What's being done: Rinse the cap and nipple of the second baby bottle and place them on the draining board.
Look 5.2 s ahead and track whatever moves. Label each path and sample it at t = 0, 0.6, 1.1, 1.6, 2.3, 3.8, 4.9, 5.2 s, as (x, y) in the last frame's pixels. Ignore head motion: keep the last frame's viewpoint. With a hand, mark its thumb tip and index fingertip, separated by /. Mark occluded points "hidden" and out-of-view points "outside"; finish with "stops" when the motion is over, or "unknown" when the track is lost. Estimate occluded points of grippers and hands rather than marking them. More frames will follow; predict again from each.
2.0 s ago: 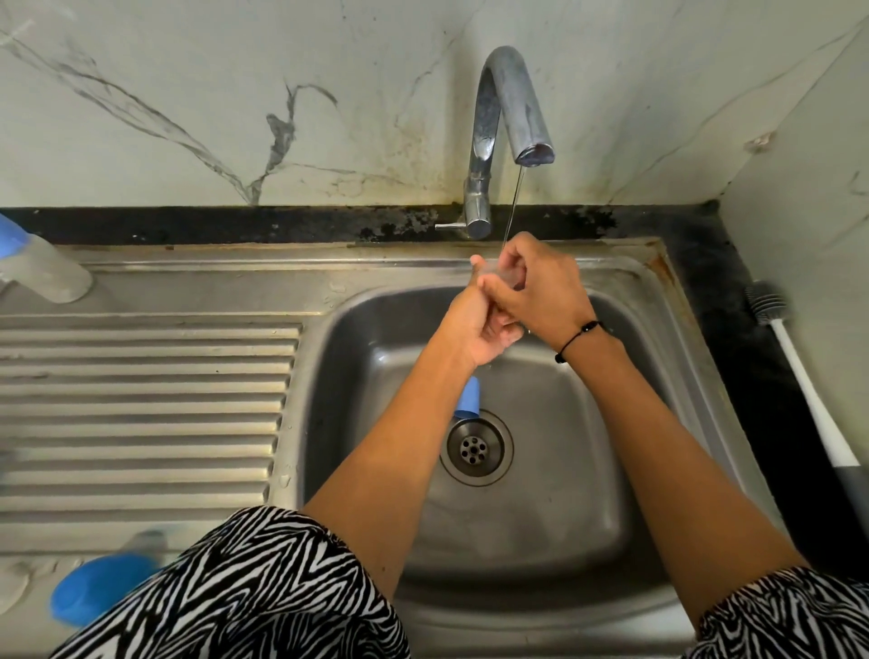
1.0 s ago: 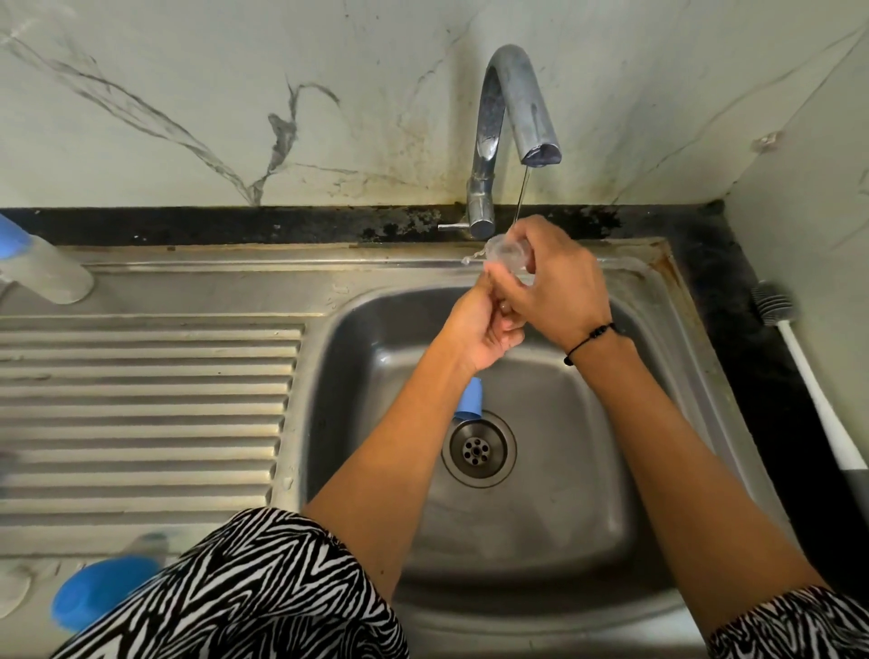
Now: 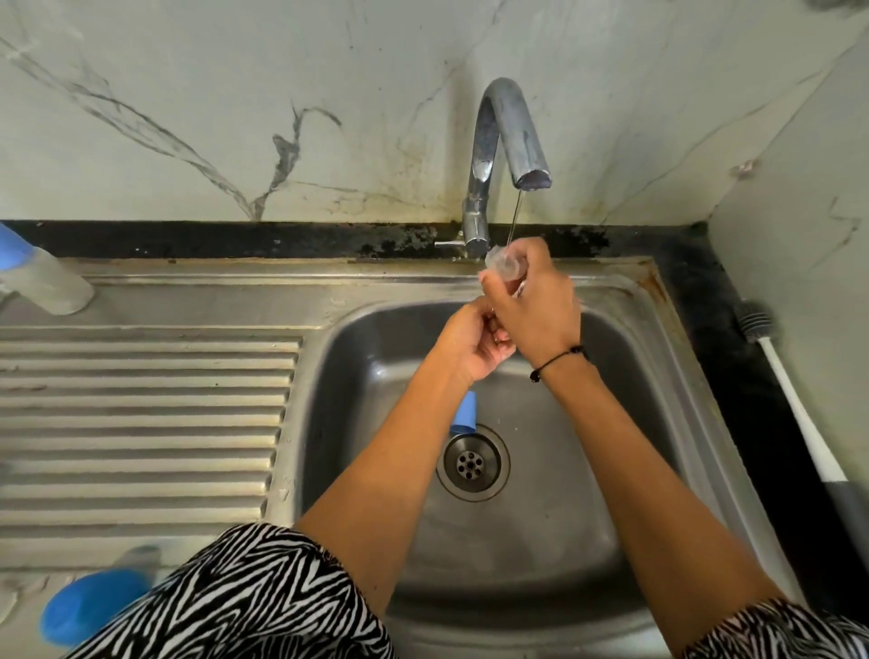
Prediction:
clear bottle nipple: (505, 264) (506, 269) (494, 282) (493, 329) (294, 453) (41, 490) stops
light blue bottle cap: (464, 413) (464, 413) (464, 413) (464, 413) (464, 413) (464, 413) (465, 384) (493, 324)
left hand: (496, 301)/(509, 306) (495, 311)/(495, 311) (491, 311)/(514, 307) (474, 325)/(477, 325) (238, 466)/(261, 437) (215, 486)/(249, 464) (457, 410)/(470, 398) (488, 302)/(491, 309)
right hand: (483, 272)/(501, 255) (502, 261)/(478, 275) (489, 277)/(494, 249) (477, 343)/(485, 325) (288, 465)/(292, 449) (275, 471)/(279, 432) (455, 400)/(462, 374) (471, 319)/(477, 310)

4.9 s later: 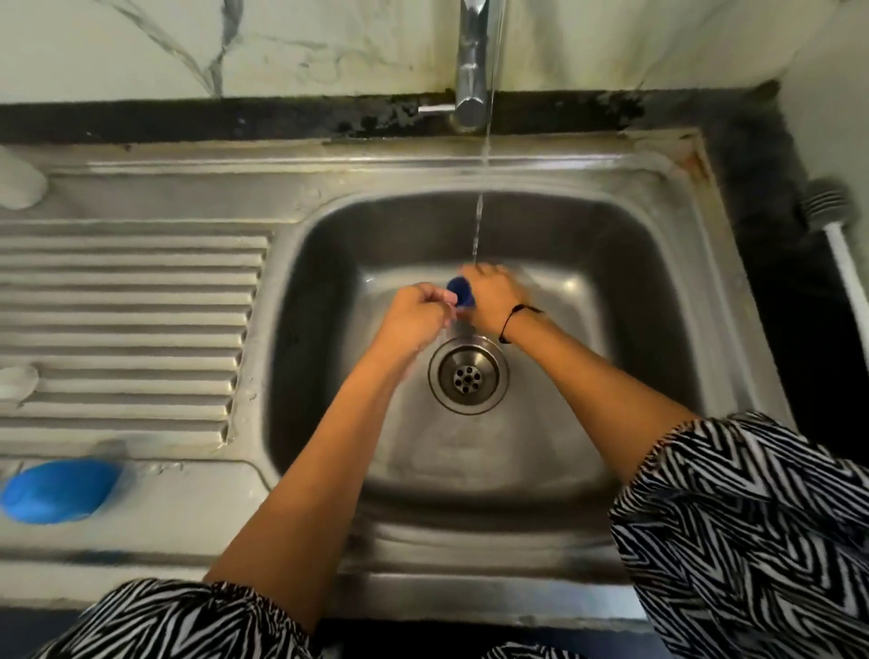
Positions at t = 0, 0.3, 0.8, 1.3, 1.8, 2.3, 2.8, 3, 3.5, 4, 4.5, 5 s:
light blue bottle cap: (460, 292) (487, 213) (498, 148) (474, 103) (502, 96) (540, 81) (492, 101) (503, 112) (500, 116) (473, 142) (482, 166) (487, 140)
left hand: (445, 315)/(459, 302) (479, 182)/(485, 195) (552, 107)/(532, 141) (460, 87)/(502, 106) (439, 56)/(506, 99) (481, 34)/(479, 72) (477, 71)/(511, 112) (478, 97)/(507, 121) (492, 125)/(524, 83) (447, 181)/(469, 171) (462, 220)/(482, 215) (460, 215)/(482, 210)
right hand: (449, 309)/(459, 282) (460, 207)/(470, 198) (465, 179)/(460, 151) (482, 43)/(454, 113) (465, 64)/(462, 106) (501, 23)/(465, 68) (517, 14)/(474, 60) (533, 40)/(488, 90) (513, 120)/(466, 118) (460, 147)/(485, 77) (461, 146)/(490, 97) (470, 148)/(492, 92)

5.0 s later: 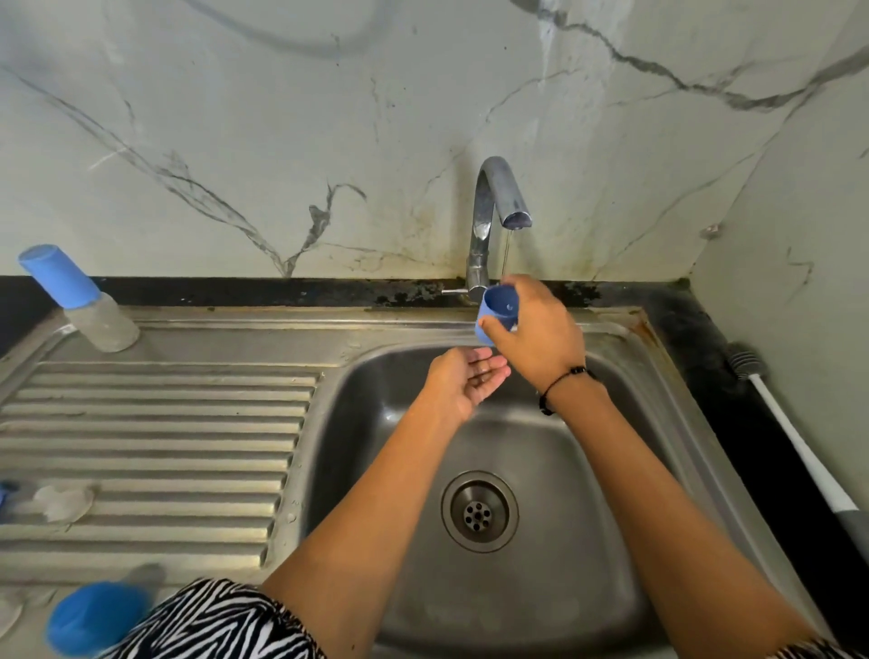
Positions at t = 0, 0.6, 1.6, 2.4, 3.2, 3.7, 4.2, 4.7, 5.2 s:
light blue bottle cap: (497, 312) (502, 299) (511, 288) (497, 295) (476, 359) (378, 418) (166, 462) (163, 472) (158, 475)
left hand: (475, 362)/(492, 358) (476, 363)/(495, 364) (501, 338)/(516, 340) (490, 377)/(496, 382) (449, 365)/(469, 366) (329, 418)/(344, 406) (87, 472)/(93, 465) (60, 471)/(89, 455) (182, 413)/(214, 403)
right hand: (486, 317)/(499, 284) (491, 310)/(502, 275) (527, 285)/(482, 304) (476, 304)/(500, 275) (476, 366)/(480, 327) (381, 449)/(378, 389) (159, 494)/(184, 439) (162, 497)/(184, 438) (254, 462)/(267, 410)

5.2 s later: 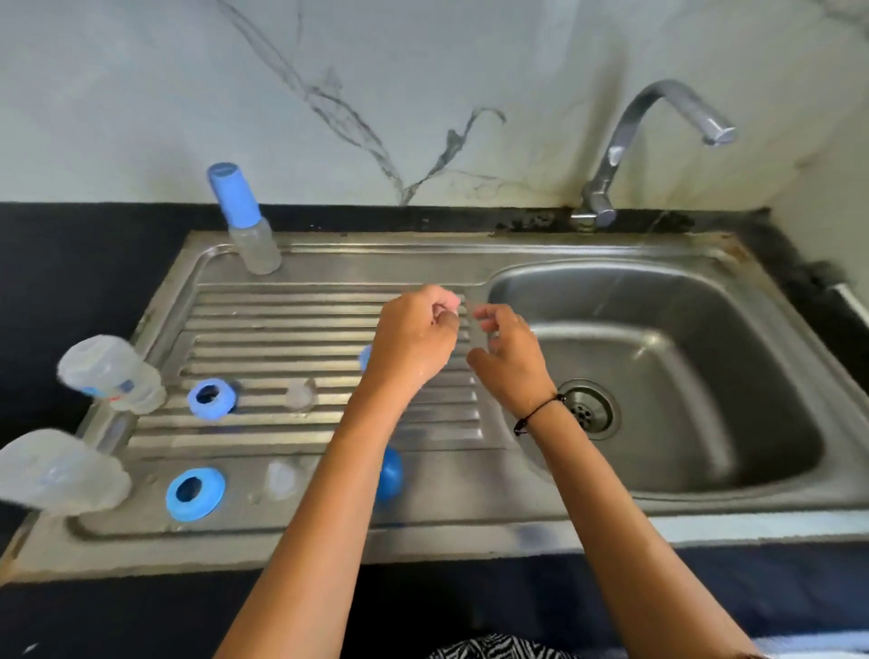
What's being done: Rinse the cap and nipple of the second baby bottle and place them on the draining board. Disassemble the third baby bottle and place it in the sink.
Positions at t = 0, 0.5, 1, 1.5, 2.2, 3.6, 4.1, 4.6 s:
clear baby bottle body: (257, 247) (257, 247) (257, 247) (257, 247) (257, 247) hidden hidden (616, 406)
light blue bottle cap: (232, 193) (232, 193) (232, 193) (232, 193) (232, 193) (310, 172) (680, 262) (732, 322)
chrome tap lever: (582, 216) (582, 216) (582, 216) (606, 201) stops
left hand: (446, 304)/(460, 298) (627, 269)/(644, 265) (622, 259)/(643, 255) (619, 266)/(640, 260) (602, 292)/(604, 280) (304, 196)/(296, 156) (688, 305)/(644, 260) (726, 367)/(683, 354)
right hand: (476, 352)/(474, 310) (658, 287)/(645, 271) (591, 223)/(565, 204) (607, 225)/(601, 201) (594, 282)/(590, 278) (309, 179)/(306, 135) (678, 251)/(689, 220) (722, 305)/(698, 309)

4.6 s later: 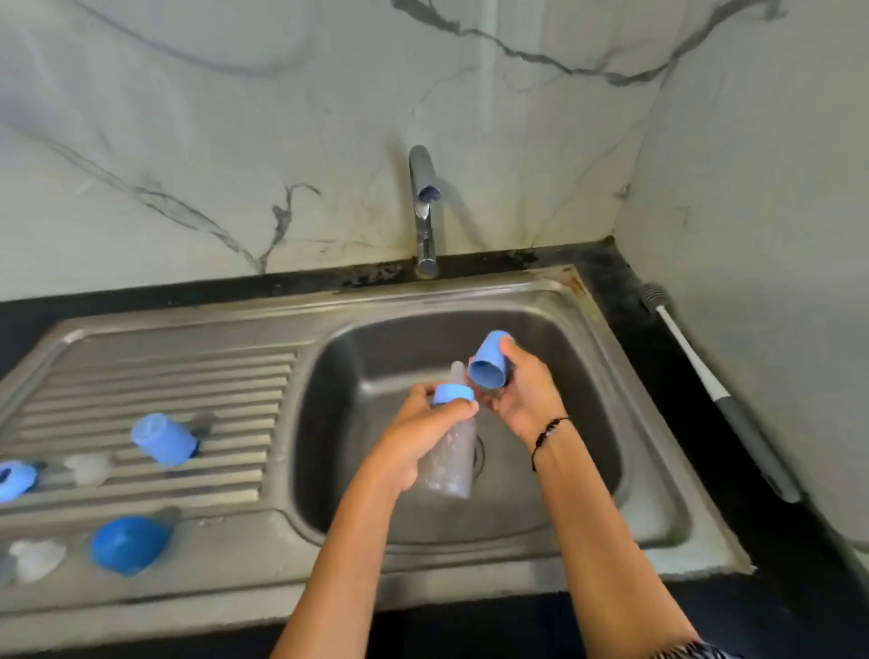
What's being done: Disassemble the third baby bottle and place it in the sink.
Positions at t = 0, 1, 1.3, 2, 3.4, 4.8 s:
clear baby bottle body: (451, 451) (447, 392) (438, 360) (450, 354) (382, 454) (456, 482)
light blue bottle cap: (492, 360) (496, 431) stops
light blue screw ring: (454, 395) (432, 362) (418, 321) (441, 313) (410, 418) (408, 377)
clear bottle nipple: (458, 374) (444, 343) (436, 304) (479, 298) hidden hidden
left hand: (479, 407)/(458, 395) (467, 404)/(405, 355) (458, 371)/(413, 353) (394, 342)/(407, 344) (391, 449)/(385, 465) (416, 350)/(424, 368)
right hand: (496, 343)/(482, 348) (417, 364)/(433, 360) (414, 322)/(419, 323) (456, 303)/(455, 302) (408, 402)/(418, 401) (440, 366)/(429, 374)

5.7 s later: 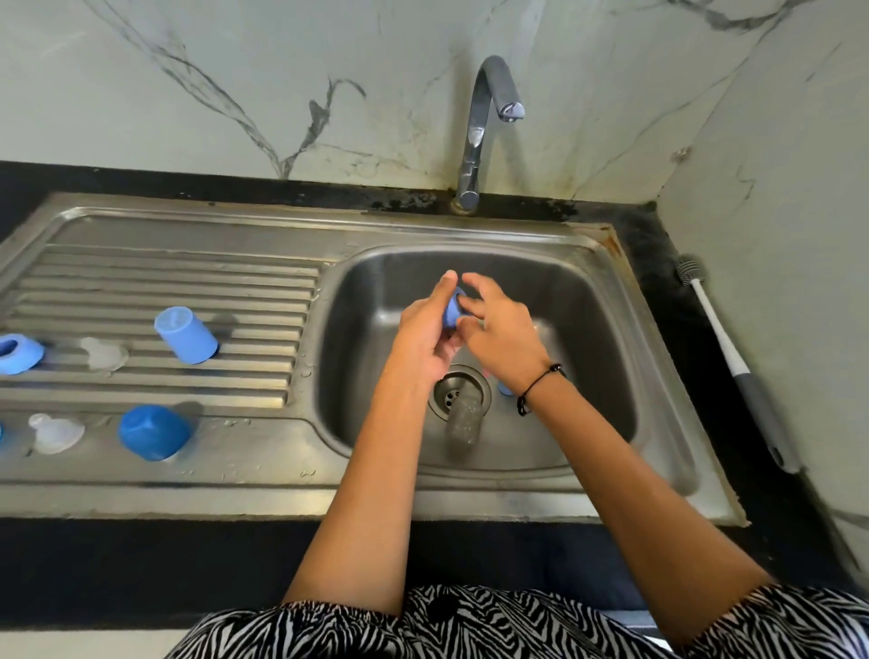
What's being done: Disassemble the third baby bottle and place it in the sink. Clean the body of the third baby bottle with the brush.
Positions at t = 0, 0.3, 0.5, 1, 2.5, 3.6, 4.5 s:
clear baby bottle body: (464, 420) (464, 420) (464, 420) (464, 420) (464, 420) (464, 420) (434, 369)
light blue screw ring: (454, 308) (454, 304) (460, 315) (469, 345) (453, 354) stops
white and grey bottle brush: (736, 365) (736, 365) (736, 365) (736, 365) (705, 343) (531, 362) (497, 369)
left hand: (456, 277)/(462, 293) (441, 289)/(459, 295) (440, 315)/(452, 311) (421, 389)/(425, 381) (687, 326)/(702, 318) (471, 356)/(489, 349) (459, 376)/(420, 374)
right hand: (466, 316)/(461, 273) (467, 320)/(465, 288) (467, 318)/(459, 289) (472, 350)/(463, 348) (716, 339)/(717, 333) (532, 366)/(543, 354) (490, 344)/(491, 353)

